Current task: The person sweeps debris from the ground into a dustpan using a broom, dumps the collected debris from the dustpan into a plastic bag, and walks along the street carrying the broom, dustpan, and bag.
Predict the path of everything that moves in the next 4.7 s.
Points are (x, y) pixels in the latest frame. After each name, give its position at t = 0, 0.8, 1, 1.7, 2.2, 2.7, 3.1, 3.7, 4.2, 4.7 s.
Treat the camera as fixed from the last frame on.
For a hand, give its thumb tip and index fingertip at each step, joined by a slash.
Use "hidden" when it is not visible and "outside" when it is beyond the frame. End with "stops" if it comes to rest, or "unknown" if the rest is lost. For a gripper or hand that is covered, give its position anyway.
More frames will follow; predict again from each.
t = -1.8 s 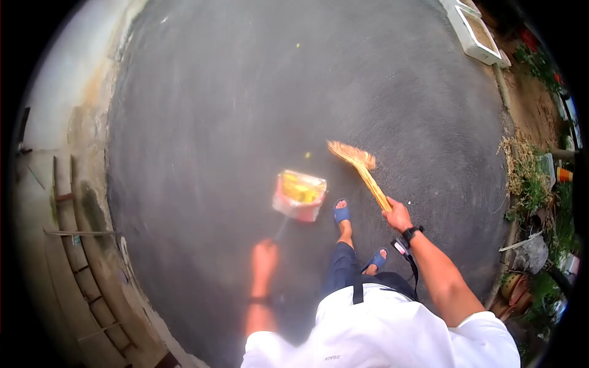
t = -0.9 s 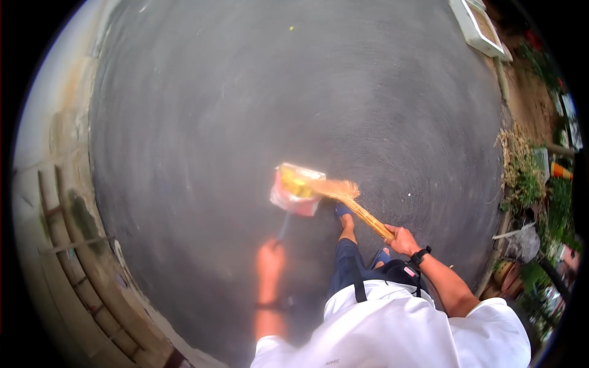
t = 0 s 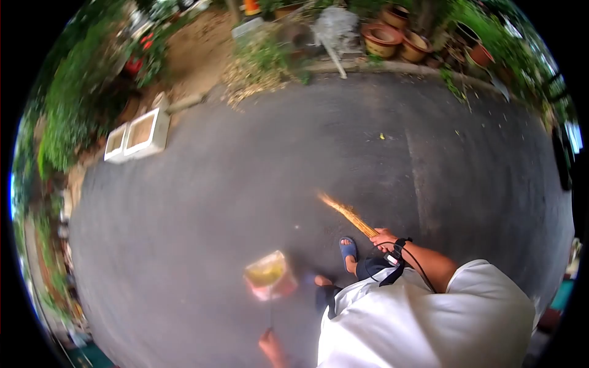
straw hand broom: (351, 216) (425, 164) (425, 148) (399, 122) (429, 125) (476, 147) (486, 146) (492, 130) (498, 124) (482, 118)
red long-handled dustpan: (271, 277) (362, 118) (373, 109) (384, 96) (388, 111) (413, 113) (447, 100) (474, 95) (482, 97) (481, 100)
left hand: (271, 334)/(271, 330) (328, 138)/(325, 138) (342, 119)/(340, 119) (368, 99)/(365, 102) (359, 107)/(356, 107) (389, 101)/(385, 103) (430, 89)/(426, 90) (464, 87)/(461, 87) (477, 91)/(474, 91) (476, 90)/(473, 90)
right hand: (370, 239)/(371, 238) (429, 187)/(428, 190) (431, 169)/(429, 172) (404, 135)/(403, 137) (443, 146)/(440, 147) (476, 163)/(473, 165) (486, 158)/(484, 159) (495, 139)/(494, 141) (499, 130)/(498, 131) (492, 131)/(489, 132)

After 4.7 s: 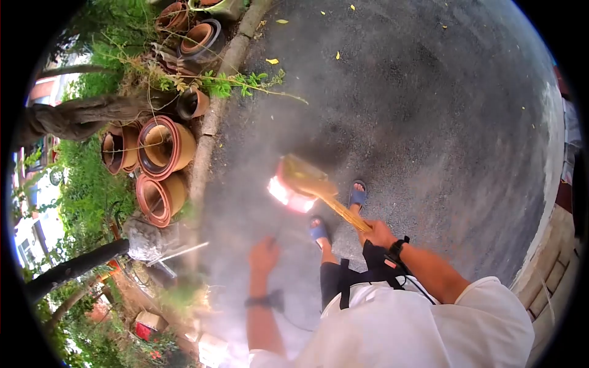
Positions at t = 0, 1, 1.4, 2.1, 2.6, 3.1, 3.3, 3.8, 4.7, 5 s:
straw hand broom: (329, 199) (447, 94) (415, 30) outside outside outside outside outside outside (318, 1)
red long-handled dustpan: (294, 186) (378, 84) (347, 25) (292, 15) (283, 7) (284, 8) (281, 7) (289, 10) stops
left hand: (273, 245)/(271, 238) (314, 159)/(314, 154) (310, 78)/(306, 76) (298, 40)/(294, 42) (290, 26)/(286, 31) (290, 28)/(286, 33) (289, 26)/(285, 32) (292, 32)/(287, 36) stops
right hand: (364, 234)/(361, 224) (465, 152)/(462, 143) (448, 72)/(443, 70) outside/(308, 1) outside outside outside outside outside outside

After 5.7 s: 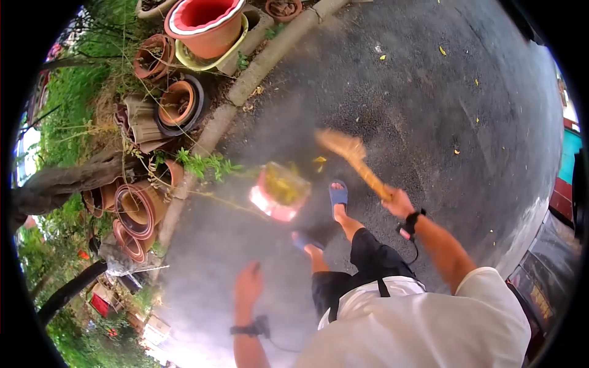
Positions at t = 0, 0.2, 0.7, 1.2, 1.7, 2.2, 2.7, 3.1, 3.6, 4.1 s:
straw hand broom: (355, 162) (335, 182) (383, 198) (310, 229) (305, 225) (303, 240) (289, 231) (311, 258) (383, 250) (450, 210)
red long-handled dustpan: (281, 192) (280, 195) (275, 216) (268, 230) (265, 235) (260, 241) (253, 245) (259, 250) (285, 237) (360, 205)
left hand: (258, 272)/(255, 262) (259, 274)/(256, 264) (253, 278)/(252, 270) (252, 280)/(251, 271) (253, 280)/(251, 274) (244, 289)/(242, 280) (242, 287)/(242, 280) (244, 288)/(243, 281) (250, 277)/(249, 269) (291, 271)/(290, 263)
right hand: (384, 201)/(384, 186) (380, 230)/(382, 212) (390, 236)/(390, 229) (325, 266)/(323, 264) (315, 254)/(320, 251) (329, 278)/(330, 264) (311, 254)/(312, 247) (342, 296)/(344, 282) (391, 292)/(394, 288) (444, 253)/(440, 258)

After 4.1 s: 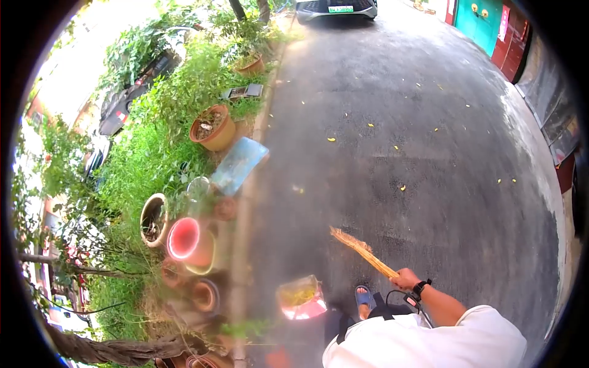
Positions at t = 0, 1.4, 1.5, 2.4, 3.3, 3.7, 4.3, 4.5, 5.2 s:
straw hand broom: (365, 254) (301, 146) (299, 150) (343, 130) (329, 111) (350, 104) (408, 145) (402, 123) (400, 114)
red long-handled dustpan: (302, 298) (268, 171) (268, 168) (296, 125) (305, 90) (323, 90) (366, 94) (372, 96) (377, 92)
left hand: (280, 349)/(281, 346) (263, 191)/(261, 195) (262, 186)/(260, 191) (270, 138)/(267, 142) (292, 94)/(290, 97) (300, 91)/(299, 93) (334, 84)/(334, 85) (341, 84)/(341, 86) (355, 84)/(354, 86)
right hand: (389, 279)/(395, 284) (317, 153)/(319, 153) (312, 158)/(316, 158) (358, 138)/(360, 141) (335, 118)/(336, 120) (357, 109)/(359, 113) (403, 150)/(399, 150) (399, 129)/(395, 129) (395, 119)/(396, 121)

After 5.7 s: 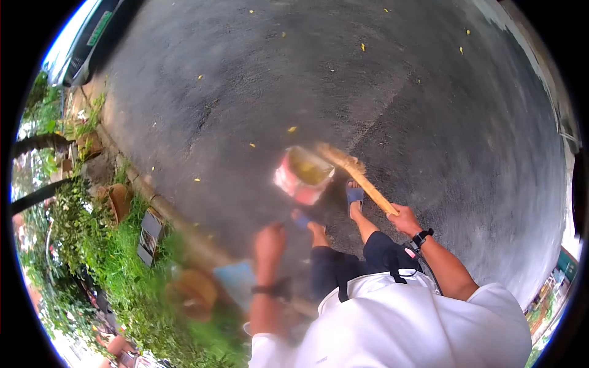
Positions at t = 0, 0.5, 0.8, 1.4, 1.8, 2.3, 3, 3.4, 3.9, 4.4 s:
straw hand broom: (357, 176) (326, 179) (306, 168) (249, 161) (222, 144) (214, 189) (184, 214) (155, 214) (170, 239) (155, 238)
red long-handled dustpan: (304, 176) (252, 203) (217, 215) (193, 192) (188, 188) (180, 201) (169, 258) (168, 270) (168, 264) (173, 271)
left hand: (283, 229)/(280, 224) (237, 255)/(238, 250) (214, 266)/(214, 259) (190, 239)/(193, 236) (185, 235)/(187, 234) (185, 240)/(188, 238) (190, 292)/(192, 287) (187, 298)/(190, 295) (185, 292)/(187, 290) (192, 301)/(195, 299)
right hand: (388, 215)/(388, 208) (360, 223)/(360, 217) (333, 199)/(333, 198) (269, 179)/(271, 185) (245, 165)/(249, 161) (243, 200)/(244, 196) (201, 221)/(205, 217) (163, 211)/(167, 210) (170, 232)/(174, 229) (161, 234)/(161, 230)

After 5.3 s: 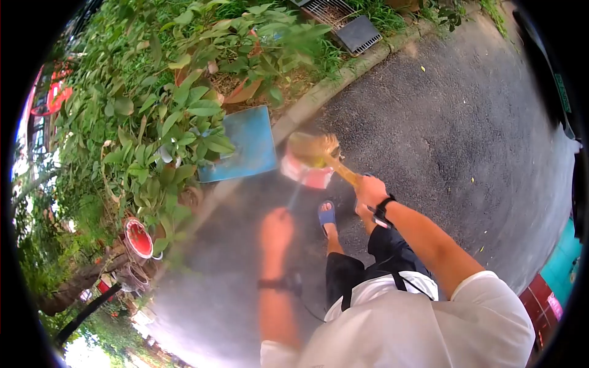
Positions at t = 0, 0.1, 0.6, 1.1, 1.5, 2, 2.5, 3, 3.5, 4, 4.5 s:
straw hand broom: (331, 161) (333, 167) (356, 160) (368, 177) (436, 236) (441, 278) (436, 285) (459, 275) (485, 266) (503, 245) (511, 227)
red long-handled dustpan: (307, 162) (305, 163) (306, 170) (306, 174) (314, 195) (348, 226) (431, 168) (517, 141) (536, 147) (529, 182) (527, 195)
left hand: (286, 214)/(285, 211) (284, 216)/(281, 210) (284, 244)/(281, 236) (262, 271)/(260, 277) (267, 268)/(266, 275) (300, 257)/(297, 267) (368, 220)/(357, 223) (466, 166)/(458, 170) (513, 136)/(507, 134) (527, 164)/(523, 156) (529, 186)/(527, 179)
right hand: (360, 188)/(361, 186) (368, 201)/(367, 193) (391, 205)/(395, 189) (392, 228)/(395, 217) (425, 274)/(425, 270) (422, 293)/(419, 296) (423, 296)/(419, 295) (442, 294)/(439, 293) (471, 284)/(469, 283) (492, 263)/(490, 262) (505, 235)/(502, 235)

